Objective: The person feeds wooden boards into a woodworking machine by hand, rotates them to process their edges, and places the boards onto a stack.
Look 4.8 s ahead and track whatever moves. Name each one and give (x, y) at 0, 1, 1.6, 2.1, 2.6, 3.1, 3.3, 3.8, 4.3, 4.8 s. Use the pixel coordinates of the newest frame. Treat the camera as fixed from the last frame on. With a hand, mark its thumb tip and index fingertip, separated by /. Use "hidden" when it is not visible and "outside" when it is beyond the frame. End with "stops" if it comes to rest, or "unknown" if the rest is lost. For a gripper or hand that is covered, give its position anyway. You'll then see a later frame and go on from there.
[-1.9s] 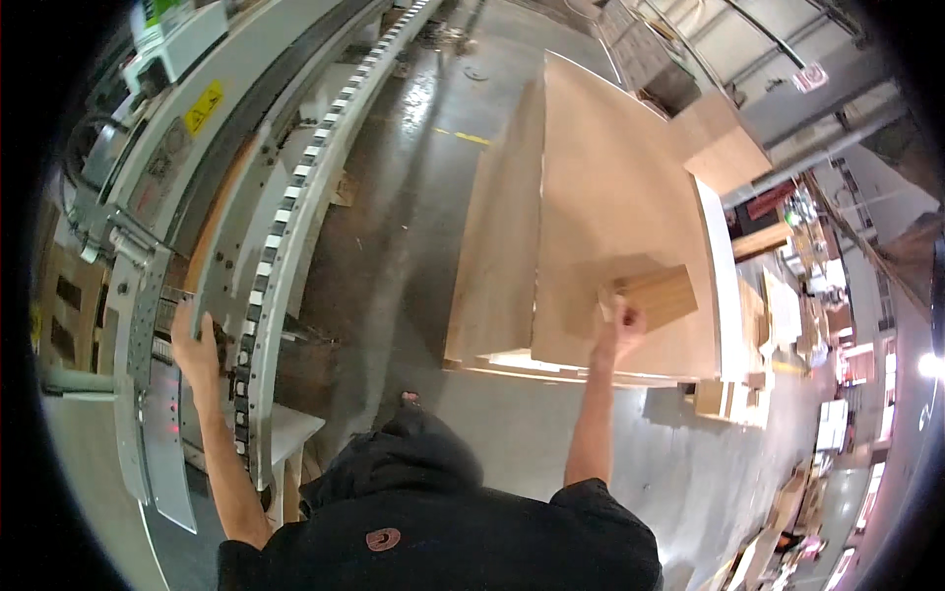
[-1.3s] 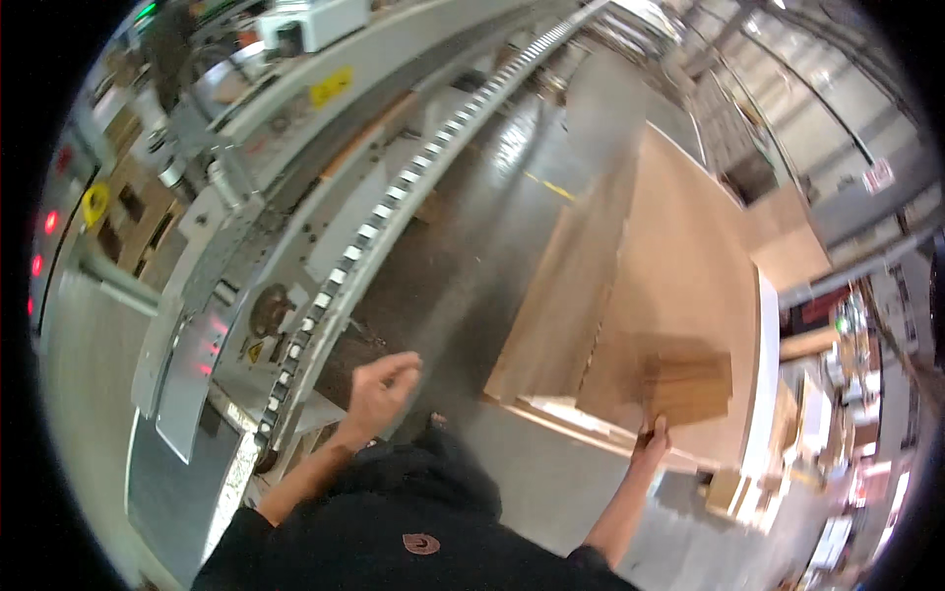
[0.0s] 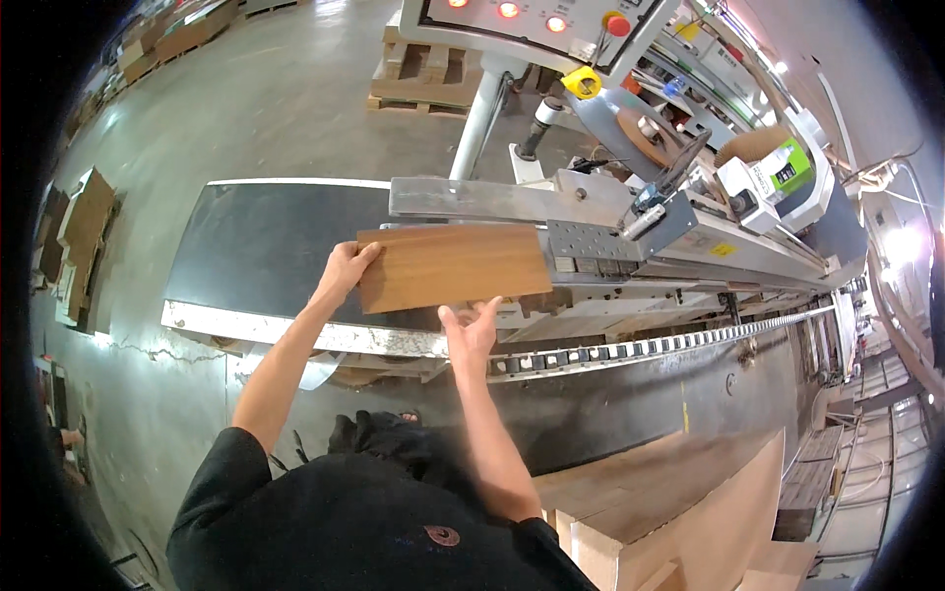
brown wood-grain board: (453, 266) (482, 257) (486, 258) (498, 262) (520, 252) (584, 258) (602, 262) (665, 290) (762, 347) (762, 347)
brown wood-grain board: (666, 579) (666, 579) (666, 579) (666, 579) (666, 579) (666, 579) (666, 579) (666, 579) outside outside
left hand: (377, 246)/(372, 257) (377, 287)/(369, 257) (378, 287)/(370, 256) (381, 287)/(373, 257) (416, 290)/(409, 261) (482, 291)/(477, 262) (506, 291)/(501, 263) (571, 288)/(569, 265) (594, 365)/(599, 352) (587, 416)/(591, 406)
right hand: (445, 311)/(497, 296) (423, 289)/(495, 285) (424, 290)/(497, 286) (427, 291)/(499, 287) (459, 292)/(528, 287) (521, 292)/(579, 288) (542, 292)/(594, 289) (629, 361)/(648, 351) outside outside

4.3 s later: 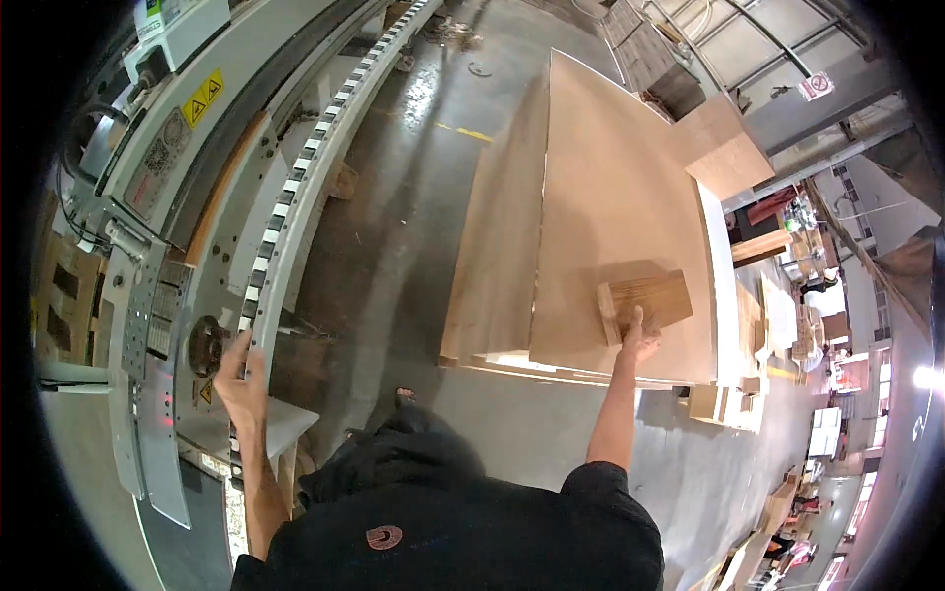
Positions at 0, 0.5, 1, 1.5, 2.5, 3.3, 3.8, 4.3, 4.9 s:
brown wood-grain board: (650, 301) (642, 309) (400, 311) (200, 491) (154, 459) (157, 452) (154, 450) (158, 389) (191, 296)
left hand: (257, 353)/(248, 336) (314, 379)/(307, 363) (362, 381)/(356, 356) (198, 534)/(194, 519) (195, 513)/(173, 511) unknown
right hand: (638, 306)/(651, 320) (636, 330)/(633, 328) (426, 372)/(427, 359) (239, 473)/(223, 413) (194, 465)/(188, 404) (194, 467)/(189, 405) (192, 457)/(189, 395) (192, 401)/(197, 334) (202, 314)/(214, 265)

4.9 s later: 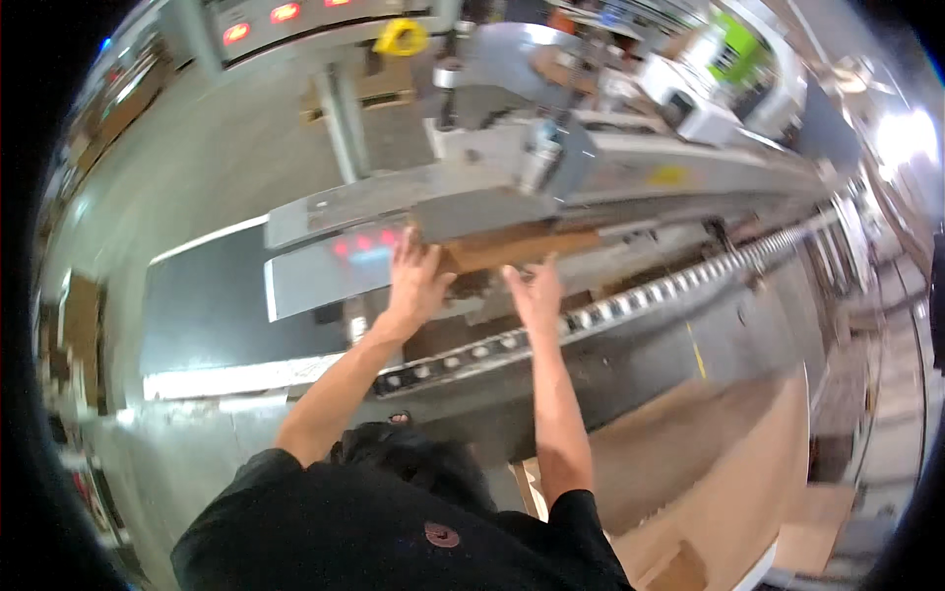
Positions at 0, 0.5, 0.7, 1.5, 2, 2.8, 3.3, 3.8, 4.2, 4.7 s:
brown wood-grain board: (505, 247) (564, 218) (681, 222) (681, 222) (681, 222) hidden hidden hidden hidden hidden
brown wood-grain board: (679, 570) (679, 570) (687, 575) (666, 522) (458, 373) (329, 270) stops
left hand: (446, 276)/(435, 247) (485, 229)/(480, 206) (505, 259)/(510, 236) (572, 470)/(576, 455) (366, 370)/(376, 359) (270, 274)/(264, 285) (282, 326)/(265, 293) stops
right hand: (499, 268)/(538, 254) (677, 508)/(677, 512) (675, 563)/(667, 573) (620, 534)/(617, 536) (496, 410)/(541, 382) (333, 314)/(393, 283) stops

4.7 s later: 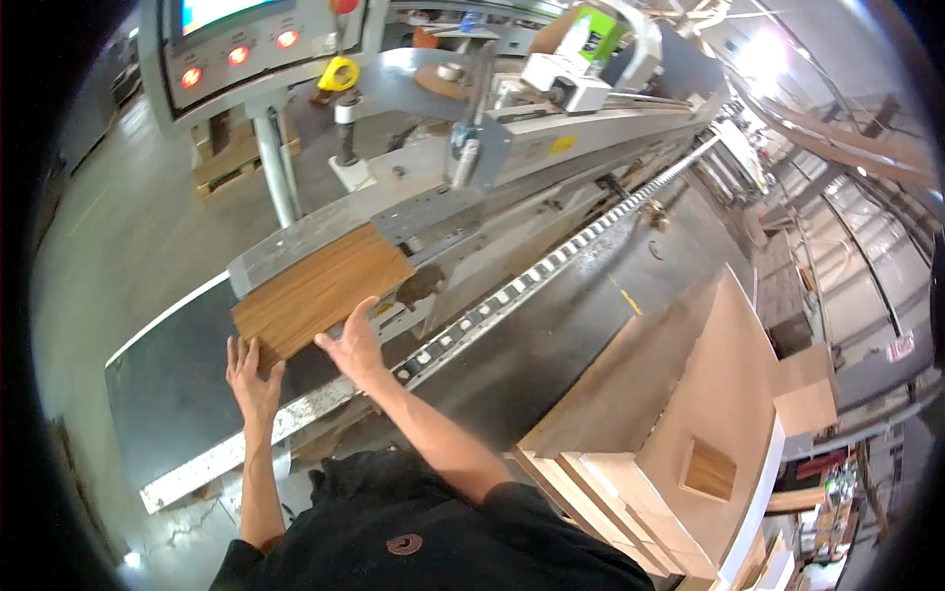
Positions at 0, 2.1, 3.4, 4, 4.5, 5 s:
brown wood-grain board: (322, 294) (528, 215) hidden hidden hidden hidden
brown wood-grain board: (710, 471) (716, 462) (604, 360) (356, 349) (317, 297) (316, 293)
left hand: (276, 366)/(252, 340) (483, 318)/(489, 300) (515, 360)/(505, 341) (277, 370)/(281, 364) (251, 315)/(246, 337) (271, 359)/(245, 337)
right hand: (322, 335)/(378, 295) (686, 462)/(701, 469) (550, 399)/(563, 379) (395, 372)/(431, 336) (338, 334)/(376, 299) (321, 337)/(373, 299)

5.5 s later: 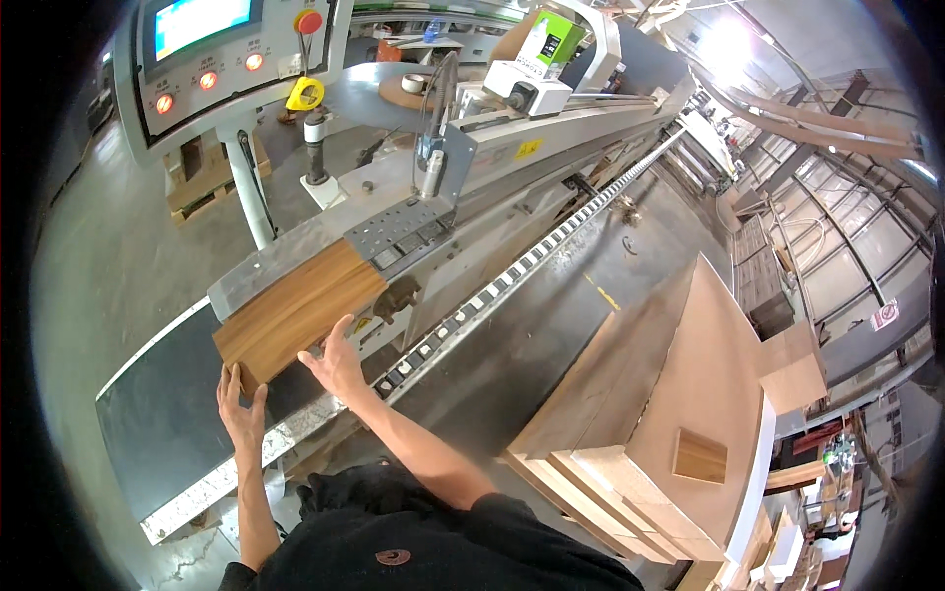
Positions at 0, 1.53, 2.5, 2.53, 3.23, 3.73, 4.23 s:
brown wood-grain board: (298, 313) (327, 294) (438, 235) (451, 233) (536, 214) hidden hidden
brown wood-grain board: (700, 457) (700, 457) (700, 457) (700, 457) (703, 463) (677, 464) (639, 438)
left hand: (261, 389)/(236, 365) (293, 368)/(269, 342) (389, 279)/(373, 257) (385, 273)/(370, 251) (509, 373)/(516, 353) (491, 401)/(498, 383) (556, 406)/(548, 409)
right hand: (306, 353)/(355, 313) (338, 332)/(387, 293) (449, 267)/(472, 246) (451, 269)/(472, 249) (671, 439)/(687, 437) (648, 475)/(665, 489) (596, 452)/(592, 450)

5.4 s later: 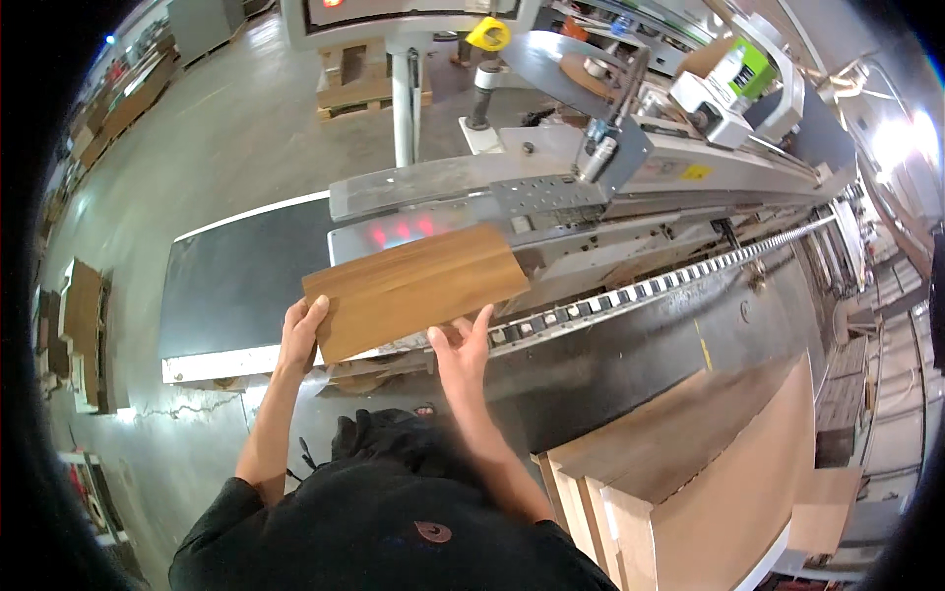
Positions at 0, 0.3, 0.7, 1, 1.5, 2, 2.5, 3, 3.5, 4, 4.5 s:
brown wood-grain board: (415, 290) (399, 260) (396, 244) (409, 241) (405, 240) (405, 240) (430, 236) (491, 230) (562, 230) (664, 246) hidden
left hand: (326, 297)/(336, 293) (324, 265)/(326, 280) (311, 253)/(307, 250) (335, 295)/(312, 266) (335, 298)/(318, 267) (332, 298)/(315, 268) (364, 292)/(351, 263) (422, 279)/(412, 251) (484, 255)/(480, 229) (612, 374)/(614, 361) (590, 469)/(595, 467)
right hand: (438, 329)/(492, 305) (419, 296)/(474, 274) (393, 283)/(458, 264) (403, 281)/(469, 264) (404, 280)/(470, 263) (401, 281)/(466, 264) (433, 276)/(495, 258) (490, 264)/(541, 250) (542, 243)/(564, 239) (646, 378)/(667, 368) (541, 546)/(541, 551)

